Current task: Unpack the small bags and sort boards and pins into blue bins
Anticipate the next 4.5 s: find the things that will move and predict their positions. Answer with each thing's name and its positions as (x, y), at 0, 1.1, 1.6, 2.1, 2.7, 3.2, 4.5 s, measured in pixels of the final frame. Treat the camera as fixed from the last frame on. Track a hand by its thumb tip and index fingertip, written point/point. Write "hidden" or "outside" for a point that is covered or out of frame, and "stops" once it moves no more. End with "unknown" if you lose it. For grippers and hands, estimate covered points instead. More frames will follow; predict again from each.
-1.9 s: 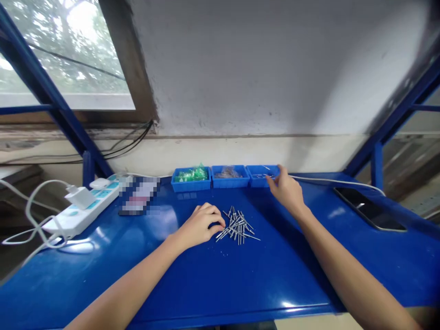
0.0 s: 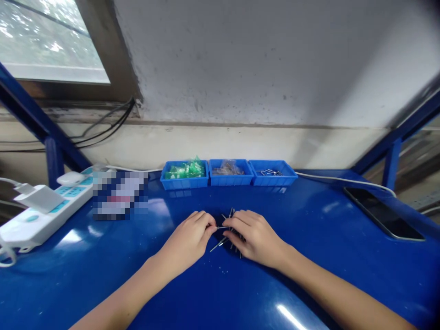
silver metal pin: hidden (223, 242) (221, 225) (226, 223) hidden hidden hidden
silver metal pin: hidden hidden hidden hidden (228, 237) (226, 224) hidden
left hand: (214, 224)/(214, 231) (210, 236)/(211, 243) (212, 221)/(217, 228) (212, 218)/(214, 228) (216, 232)/(216, 240) (217, 222)/(221, 222) (212, 216)/(211, 228)
right hand: (228, 231)/(225, 226) (271, 183)/(277, 173) (231, 227)/(227, 227) (230, 227)/(229, 225) (269, 184)/(271, 175) (235, 223)/(232, 224) (229, 226)/(226, 220)

